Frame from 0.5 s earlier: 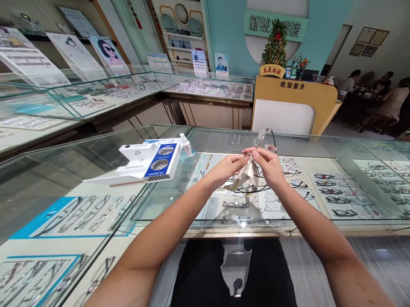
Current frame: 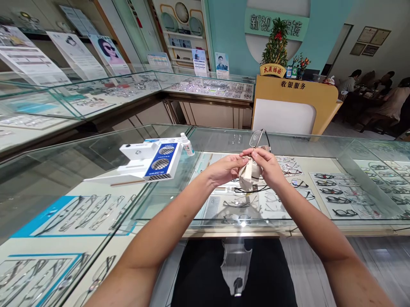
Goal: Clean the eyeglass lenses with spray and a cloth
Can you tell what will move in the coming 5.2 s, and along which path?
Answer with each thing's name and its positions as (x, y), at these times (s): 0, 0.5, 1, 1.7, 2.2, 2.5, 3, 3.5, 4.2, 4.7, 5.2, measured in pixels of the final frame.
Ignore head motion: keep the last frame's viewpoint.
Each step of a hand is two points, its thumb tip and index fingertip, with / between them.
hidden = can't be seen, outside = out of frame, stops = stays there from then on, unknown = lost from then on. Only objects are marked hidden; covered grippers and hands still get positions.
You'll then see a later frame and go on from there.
beige cleaning cloth: (248, 173) (251, 170) (249, 170) (247, 168) (246, 167) (247, 166) (245, 166) (244, 166) (240, 151) (241, 153) (235, 157)
rectangular half-rim eyeglasses: (258, 147) (260, 146) (261, 146) (259, 146) (257, 148) (257, 146) (256, 148) (255, 148) (250, 152) (247, 158) (242, 161)
left hand: (250, 160)/(249, 164) (253, 159)/(250, 165) (254, 161)/(251, 164) (253, 155)/(249, 161) (246, 147)/(246, 159) (255, 159)/(252, 158) (247, 149)/(251, 156) (247, 148)/(251, 156) (235, 138)/(242, 151) (240, 144)/(239, 157) (248, 150)/(238, 157)
right hand: (251, 151)/(244, 157) (254, 149)/(245, 151) (254, 150)/(248, 158) (252, 149)/(242, 150) (251, 152)/(243, 168) (252, 148)/(243, 149) (249, 151)/(242, 155) (249, 152)/(241, 153) (248, 155)/(245, 161) (246, 161)/(242, 168) (237, 167)/(235, 177)

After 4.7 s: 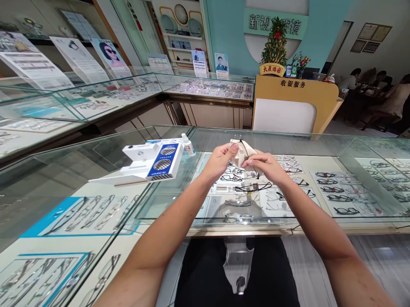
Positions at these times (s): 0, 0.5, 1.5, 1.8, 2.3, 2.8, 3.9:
beige cleaning cloth: (241, 153) (235, 156) (235, 156) (226, 147) (220, 156) (234, 120) (202, 96)
rectangular half-rim eyeglasses: (247, 157) (242, 160) (241, 156) (251, 146) (259, 139) (266, 111) (260, 88)
left hand: (239, 143)/(240, 156) (247, 149)/(238, 156) (233, 139)/(231, 154) (218, 128)/(227, 136) (224, 133)/(216, 152) (272, 130)/(261, 88) (254, 108)/(230, 76)
right hand: (246, 160)/(242, 167) (238, 166)/(235, 176) (238, 165)/(234, 174) (254, 150)/(246, 156) (262, 142)/(259, 150) (281, 112)/(287, 135) (275, 107)/(286, 84)

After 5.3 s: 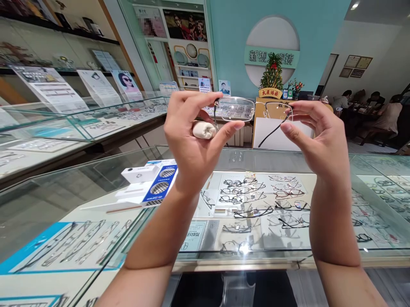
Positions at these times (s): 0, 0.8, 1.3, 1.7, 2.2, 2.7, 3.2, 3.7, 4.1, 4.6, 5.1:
rectangular half-rim eyeglasses: (254, 110) (254, 109) (253, 109) (253, 109) (254, 108) (255, 104) (250, 103) (248, 103) (248, 102) (250, 103) (254, 108)
left hand: (242, 129)/(222, 98) (245, 124)/(222, 98) (244, 122)/(222, 96) (245, 124)/(224, 100) (243, 122)/(223, 98) (240, 121)/(220, 90) (238, 120)/(214, 83) (235, 121)/(202, 84) (240, 118)/(205, 86) (235, 114)/(213, 93) (243, 128)/(212, 93)
right hand: (280, 124)/(286, 108) (276, 122)/(282, 108) (277, 123)/(280, 108) (276, 122)/(280, 107) (277, 121)/(280, 107) (274, 119)/(285, 98) (269, 123)/(282, 92) (271, 120)/(284, 94) (270, 119)/(283, 94) (273, 118)/(283, 93) (299, 105)/(286, 99)

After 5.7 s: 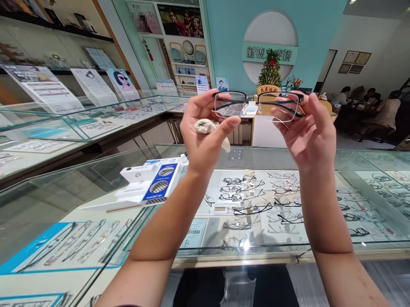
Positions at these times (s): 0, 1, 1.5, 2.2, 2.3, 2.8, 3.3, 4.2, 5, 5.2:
beige cleaning cloth: hidden (214, 176) (202, 187) (200, 186) (200, 186) (202, 189) (213, 185) (222, 187) (223, 184) (224, 183)
rectangular half-rim eyeglasses: (255, 104) (262, 153) (252, 224) stops
round black-framed eyeglasses: hidden hidden hidden hidden hidden (251, 197) (252, 196) (250, 169) (242, 174) (243, 174)
left hand: (240, 118)/(220, 93) (235, 134)/(237, 143) (220, 148)/(221, 157) (219, 155)/(216, 160) (218, 160)/(214, 161) (219, 164)/(217, 164) (228, 183)/(224, 183) (239, 175)/(235, 177) (243, 178)/(238, 177) (244, 178)/(239, 178)
right hand: (293, 104)/(273, 90) (258, 167)/(262, 160) (254, 228)/(260, 222) (256, 208)/(259, 205) (258, 202)/(260, 202) (252, 195)/(251, 199) (250, 196)/(251, 200) (253, 173)/(247, 173) (244, 176)/(245, 176) (244, 177)/(246, 179)

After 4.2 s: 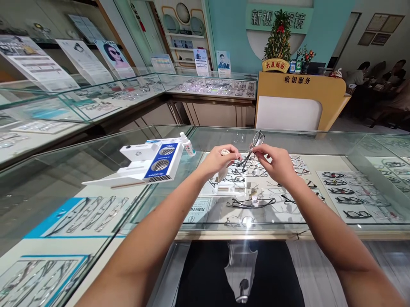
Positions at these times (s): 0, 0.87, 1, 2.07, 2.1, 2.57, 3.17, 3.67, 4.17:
beige cleaning cloth: (223, 165) (225, 161) (226, 161) (223, 155) (227, 158) (233, 163) (234, 164) (217, 146) (207, 157)
round black-framed eyeglasses: (253, 150) (245, 154) (246, 154) (255, 144) (255, 144) (261, 138) (261, 137) (270, 132) (279, 129)
left hand: (242, 155)/(238, 158) (246, 158)/(241, 158) (247, 158)/(242, 159) (235, 149)/(238, 146) (240, 153)/(243, 148) (246, 161)/(249, 156) (244, 161)/(248, 153) (225, 143)/(217, 134) unknown
right hand: (257, 154)/(250, 154) (247, 156)/(248, 157) (247, 157)/(249, 159) (260, 145)/(264, 149) (260, 145)/(264, 150) (265, 141)/(268, 147) (266, 141)/(266, 146) (272, 136)/(273, 141) (280, 134)/(280, 136)

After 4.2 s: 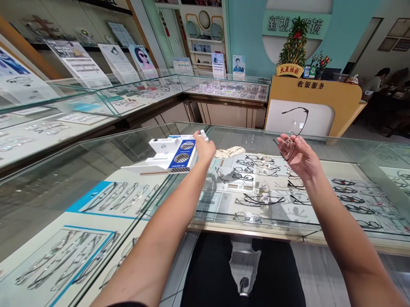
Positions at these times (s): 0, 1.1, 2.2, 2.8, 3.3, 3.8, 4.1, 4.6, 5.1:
beige cleaning cloth: (229, 152) (229, 152) (229, 152) (229, 152) (229, 152) (229, 152) (229, 152) (229, 152) (236, 146)
round black-framed eyeglasses: (293, 132) (272, 149) (262, 155) (272, 149) (269, 150) (274, 149) stops
small white spray bottle: hidden (240, 144) (249, 149) (254, 157) (255, 159) (217, 133) (210, 137) stops
right hand: (294, 138)/(293, 139) (267, 154)/(268, 157) (257, 162)/(259, 165) (271, 150)/(270, 153) (269, 152)/(268, 157) (275, 148)/(275, 152) stops

